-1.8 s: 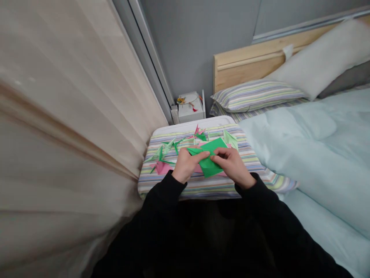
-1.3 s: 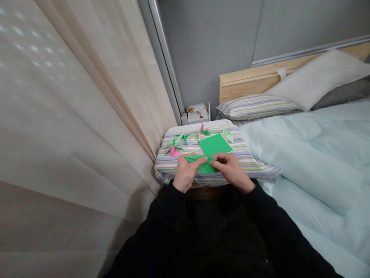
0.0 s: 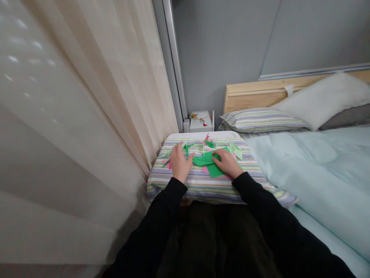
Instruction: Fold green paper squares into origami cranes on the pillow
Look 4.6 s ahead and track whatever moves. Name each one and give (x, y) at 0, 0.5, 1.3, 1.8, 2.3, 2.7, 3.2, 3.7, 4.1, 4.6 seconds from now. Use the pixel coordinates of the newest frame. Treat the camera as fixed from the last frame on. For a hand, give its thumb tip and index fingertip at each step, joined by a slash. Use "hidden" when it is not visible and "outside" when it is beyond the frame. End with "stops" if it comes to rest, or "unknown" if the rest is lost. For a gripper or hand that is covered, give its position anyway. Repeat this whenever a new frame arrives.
left hand: (192, 153)/(183, 142) (160, 152)/(155, 152) (170, 154)/(171, 151) (202, 160)/(200, 160) (205, 151)/(203, 153) (205, 153)/(202, 159) stops
right hand: (212, 159)/(210, 157) (237, 152)/(247, 147) (239, 152)/(241, 150) (203, 145)/(203, 151) (202, 150)/(207, 153) (202, 152)/(205, 153) (201, 150)/(205, 156) (199, 153)/(202, 153) (200, 152)/(204, 155) (201, 148)/(205, 155)

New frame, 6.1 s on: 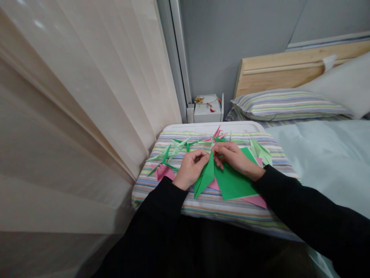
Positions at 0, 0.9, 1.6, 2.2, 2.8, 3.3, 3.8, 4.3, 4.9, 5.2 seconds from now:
green folded origami crane in progress: (206, 175) (207, 172) (208, 163) (209, 164) (208, 162) (210, 159) (217, 148) (206, 148) (210, 147) (209, 146)
left hand: (213, 156)/(211, 162) (215, 157)/(213, 159) (215, 158)/(209, 159) (215, 159)/(210, 161) (212, 157)/(205, 161) (211, 157)/(205, 163) (206, 158)/(203, 163) (208, 149)/(208, 150) (210, 153)/(209, 147) (210, 153)/(209, 150)
right hand: (211, 151)/(214, 158) (211, 152)/(215, 156) (212, 152)/(214, 155) (216, 156)/(216, 158) (211, 152)/(217, 156) (210, 154)/(215, 157) (218, 141)/(224, 146) (213, 149)/(216, 150) (213, 150)/(213, 149) (211, 155)/(213, 151)

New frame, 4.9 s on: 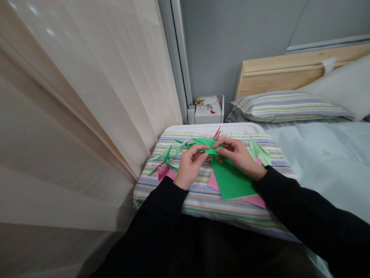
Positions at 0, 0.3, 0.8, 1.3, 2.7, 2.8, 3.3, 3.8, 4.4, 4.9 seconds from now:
left hand: (210, 153)/(209, 148) (210, 153)/(209, 151) (212, 154)/(207, 153) (211, 153)/(209, 150) (211, 154)/(206, 144) (211, 155)/(207, 144) (210, 152)/(205, 153) (207, 152)/(195, 146) (209, 152)/(206, 154) (210, 152)/(204, 149)
right hand: (213, 151)/(213, 150) (211, 156)/(213, 152) (211, 154)/(216, 157) (211, 155)/(217, 157) (212, 154)/(211, 147) (211, 156)/(210, 148) (212, 154)/(213, 154) (213, 152)/(216, 154) stops

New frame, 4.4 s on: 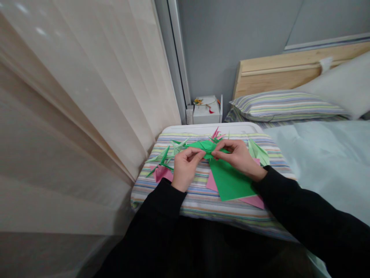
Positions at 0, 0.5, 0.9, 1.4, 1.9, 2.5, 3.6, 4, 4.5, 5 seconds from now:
green folded origami crane in progress: (206, 148) (206, 148) (208, 149) (208, 149) (208, 150) (209, 149) (211, 164) (213, 167) (211, 172) (205, 175)
left hand: (207, 152)/(204, 154) (208, 153)/(201, 150) (208, 154)/(207, 151) (209, 153)/(206, 152) (209, 154)/(206, 152) (208, 155)/(195, 139) (218, 164)/(214, 162) (218, 164)/(208, 150) (215, 162)/(212, 162) (214, 170)/(212, 170)
right hand: (211, 154)/(215, 156) (210, 152)/(217, 156) (209, 155)/(217, 159) (210, 156)/(217, 159) (209, 155)/(219, 158) (213, 148)/(222, 137) (211, 152)/(214, 155) (210, 153)/(212, 153) (210, 154)/(212, 157) (214, 165)/(217, 162)

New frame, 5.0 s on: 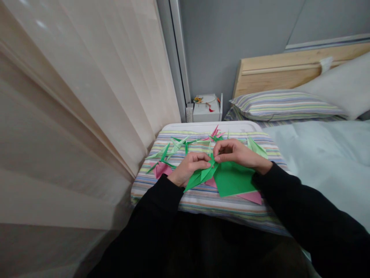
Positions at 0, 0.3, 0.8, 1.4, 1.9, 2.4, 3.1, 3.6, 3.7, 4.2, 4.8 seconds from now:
green folded origami crane in progress: (204, 171) (206, 175) (207, 174) (210, 176) (212, 158) (211, 158) (211, 159) (212, 160) (212, 160) (211, 179) (209, 183)
left hand: (214, 166)/(212, 167) (220, 174)/(213, 172) (219, 170)/(214, 168) (222, 172)/(214, 170) (209, 152)/(204, 153) (207, 150)/(201, 155) (207, 149)/(201, 156) (207, 150)/(201, 156) (207, 150)/(201, 156) (216, 162)/(203, 170) (214, 163)/(200, 173)
right hand: (214, 161)/(217, 159) (217, 167)/(220, 165) (216, 163)/(217, 161) (215, 162)/(216, 154) (209, 154)/(213, 154) (208, 155)/(221, 159) (208, 155)/(220, 159) (207, 156)/(220, 159) (209, 151)/(218, 158) (208, 161)/(213, 160) (211, 166)/(213, 164)

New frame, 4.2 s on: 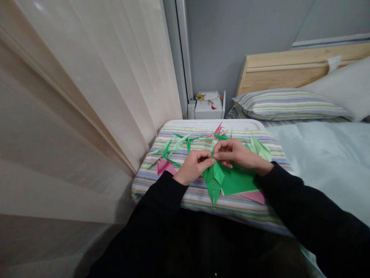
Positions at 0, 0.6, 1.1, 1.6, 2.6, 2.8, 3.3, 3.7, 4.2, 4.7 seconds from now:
green folded origami crane in progress: (213, 177) (211, 181) (214, 181) (213, 177) (214, 178) (214, 177) (215, 177) (215, 171) (208, 157) (208, 150)
left hand: (220, 160)/(206, 168) (217, 160)/(203, 170) (223, 165)/(210, 172) (223, 163)/(214, 170) (222, 166)/(214, 169) (222, 164)/(211, 169) (222, 164)/(213, 169) (220, 157)/(211, 162) (208, 147)/(196, 139) (209, 147)/(206, 147)
right hand: (212, 158)/(216, 157) (214, 163)/(216, 161) (213, 163)/(216, 161) (212, 160)/(216, 156) (212, 156)/(221, 158) (214, 147)/(221, 155) (212, 156)/(215, 157) (212, 151)/(216, 151) (208, 160)/(217, 160) (210, 154)/(219, 158)

